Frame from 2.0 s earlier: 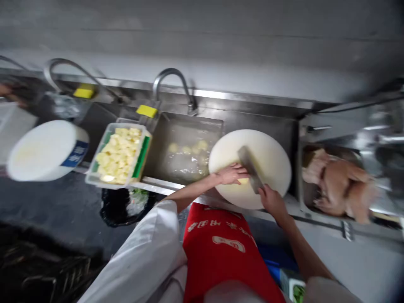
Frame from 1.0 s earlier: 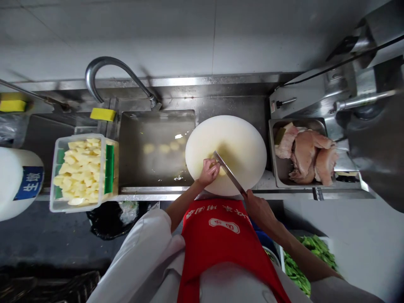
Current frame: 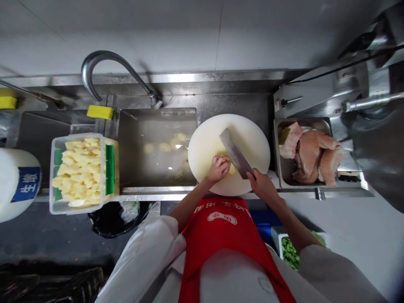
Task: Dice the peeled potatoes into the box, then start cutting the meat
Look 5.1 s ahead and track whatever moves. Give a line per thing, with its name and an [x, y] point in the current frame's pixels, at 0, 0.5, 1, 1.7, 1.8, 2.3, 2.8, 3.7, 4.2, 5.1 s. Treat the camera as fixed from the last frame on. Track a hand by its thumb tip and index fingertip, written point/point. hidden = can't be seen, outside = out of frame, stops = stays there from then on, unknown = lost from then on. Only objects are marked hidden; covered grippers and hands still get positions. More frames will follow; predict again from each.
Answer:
steel cleaver: [237, 154] [237, 150] [244, 156] [227, 153] [226, 152] [247, 161] [231, 163] [221, 160] [213, 175] [226, 164]
peeled potato: [226, 164] [236, 166] [236, 166] [227, 164] [226, 163] [228, 161] [224, 171] [217, 170] [237, 166] [237, 166]
peeled potato half: hidden [246, 156] [246, 142] [246, 142] [246, 142] [246, 142] [246, 142] [246, 142] [249, 144] [214, 161]
left hand: [230, 167]/[231, 166] [246, 157]/[248, 153] [244, 129]/[245, 129] [231, 166]/[232, 165] [231, 166]/[232, 165] [223, 163]/[232, 159] [220, 173]/[219, 171] [218, 174]/[219, 174] [251, 149]/[253, 144] [217, 163]/[217, 160]
right hand: [247, 174]/[250, 177] [248, 172]/[251, 161] [249, 176]/[249, 179] [238, 172]/[239, 176] [238, 172]/[239, 175] [254, 182]/[255, 186] [240, 184]/[241, 187] [231, 180]/[232, 183] [224, 188]/[225, 190] [238, 186]/[240, 189]

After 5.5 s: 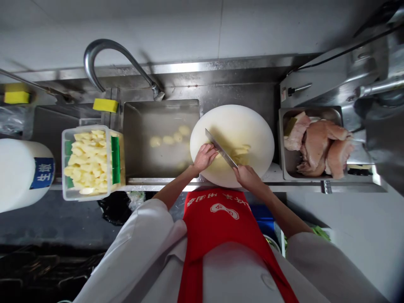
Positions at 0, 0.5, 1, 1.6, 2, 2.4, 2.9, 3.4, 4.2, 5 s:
steel cleaver: [221, 150] [238, 171] [222, 156] [246, 179] [232, 172] [230, 171] [228, 173] [223, 170] [255, 158] [247, 158]
peeled potato: [241, 153] [241, 153] [241, 153] [241, 153] [241, 153] [241, 153] [241, 153] [241, 153] [241, 153] [253, 152]
peeled potato half: [214, 151] [214, 150] [210, 150] [215, 150] [213, 159] [213, 160] [215, 159] [213, 160] [218, 158] hidden
left hand: [217, 154]/[219, 151] [216, 155]/[216, 152] [213, 152]/[215, 153] [210, 152]/[219, 147] [209, 166]/[209, 162] [209, 165]/[210, 161] [208, 165]/[210, 161] [206, 164]/[206, 162] [223, 169]/[221, 153] [251, 163]/[251, 147]
right hand: [235, 168]/[236, 172] [253, 190]/[256, 195] [235, 176]/[239, 179] [262, 203]/[265, 208] [244, 195]/[246, 199] [243, 195]/[245, 199] [241, 195]/[243, 199] [237, 191]/[238, 195] [263, 186]/[266, 191] [245, 176]/[247, 184]

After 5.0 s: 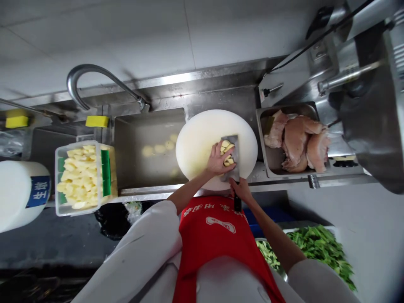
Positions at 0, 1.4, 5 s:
steel cleaver: [230, 160] [64, 174] [220, 157]
peeled potato: [228, 153] [77, 185] hidden
left hand: [235, 164]/[234, 149] [77, 186]/[72, 177] unknown
right hand: [230, 178]/[233, 185] [77, 188]/[84, 190] [214, 180]/[219, 186]

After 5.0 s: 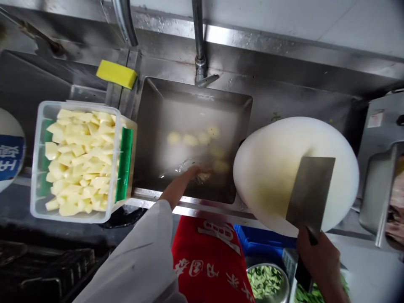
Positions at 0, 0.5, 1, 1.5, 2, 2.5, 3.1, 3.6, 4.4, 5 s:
steel cleaver: [311, 195] [309, 190] [308, 185] [304, 195] [317, 206] [297, 191] [315, 186] [318, 189] [329, 194] [304, 171]
peeled potato: [191, 140] [193, 145] [198, 153] [320, 208] [309, 201] [304, 198] [315, 199] [386, 249] [386, 249] [302, 199]
peeled potato half: hidden hidden hidden hidden hidden hidden hidden [318, 190] [321, 177] [321, 177]

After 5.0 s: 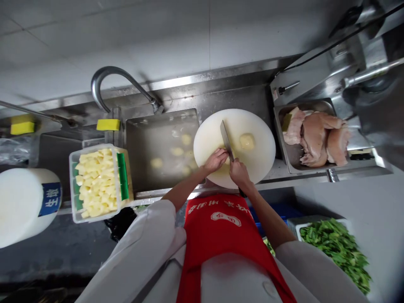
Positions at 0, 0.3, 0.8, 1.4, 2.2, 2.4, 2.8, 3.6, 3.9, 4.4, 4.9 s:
steel cleaver: [227, 141] [233, 135] [248, 165] [237, 163] [226, 166] [230, 166] [226, 176] [233, 167] [230, 165] [226, 167] [253, 158]
peeled potato: [225, 157] [227, 155] [229, 159] [227, 164] [229, 164] [246, 157] stops
peeled potato half: [247, 142] [247, 142] [247, 142] [247, 142] [247, 142] [247, 142] [250, 142] [222, 160] [221, 160] [217, 161] [222, 159]
left hand: [228, 157]/[230, 158] [225, 156]/[227, 157] [225, 164]/[234, 155] [225, 167]/[225, 166] [226, 169]/[227, 169] [217, 150]/[218, 149] [251, 147]/[255, 145] [223, 160]/[226, 160] [222, 161]/[224, 161] [219, 162]/[222, 161] [216, 150]/[216, 151]
right hand: [233, 164]/[234, 165] [238, 156]/[239, 157] [258, 189]/[259, 189] [247, 186]/[248, 188] [239, 187]/[240, 189] [243, 189]/[245, 190] [237, 189]/[238, 190] [247, 190]/[247, 192] [241, 184]/[242, 185] [240, 187]/[241, 188] [261, 183]/[263, 186]

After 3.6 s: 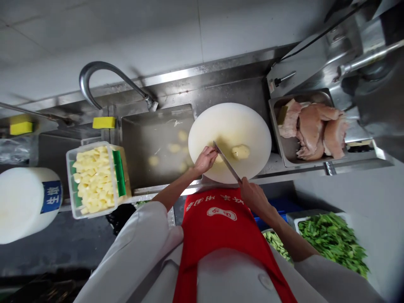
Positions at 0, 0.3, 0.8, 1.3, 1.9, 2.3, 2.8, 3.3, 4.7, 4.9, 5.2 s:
steel cleaver: [227, 162] [224, 160] [220, 162] [246, 152] [257, 166] [234, 162] [224, 157] [220, 154] [231, 149] [244, 159] [267, 161]
peeled potato half: [217, 156] [216, 156] [211, 157] [216, 155] [218, 155] [219, 159] [215, 161] [213, 162] [216, 154] [218, 150] [222, 147]
left hand: [217, 155]/[220, 156] [216, 156]/[219, 156] [213, 158]/[217, 157] [209, 145]/[210, 146] [220, 156]/[222, 152] [220, 167]/[217, 157] [213, 168]/[212, 162] [214, 169]/[213, 165] [241, 166]/[246, 152] [226, 163]/[227, 145] [225, 152]/[224, 137]
right hand: [240, 184]/[242, 187] [236, 179]/[237, 180] [234, 182]/[235, 183] [255, 178]/[257, 180] [262, 191]/[260, 193] [243, 186]/[244, 188] [235, 179]/[238, 180] [230, 175]/[232, 176] [246, 169]/[250, 165] [260, 178]/[262, 172] [273, 183]/[272, 190]

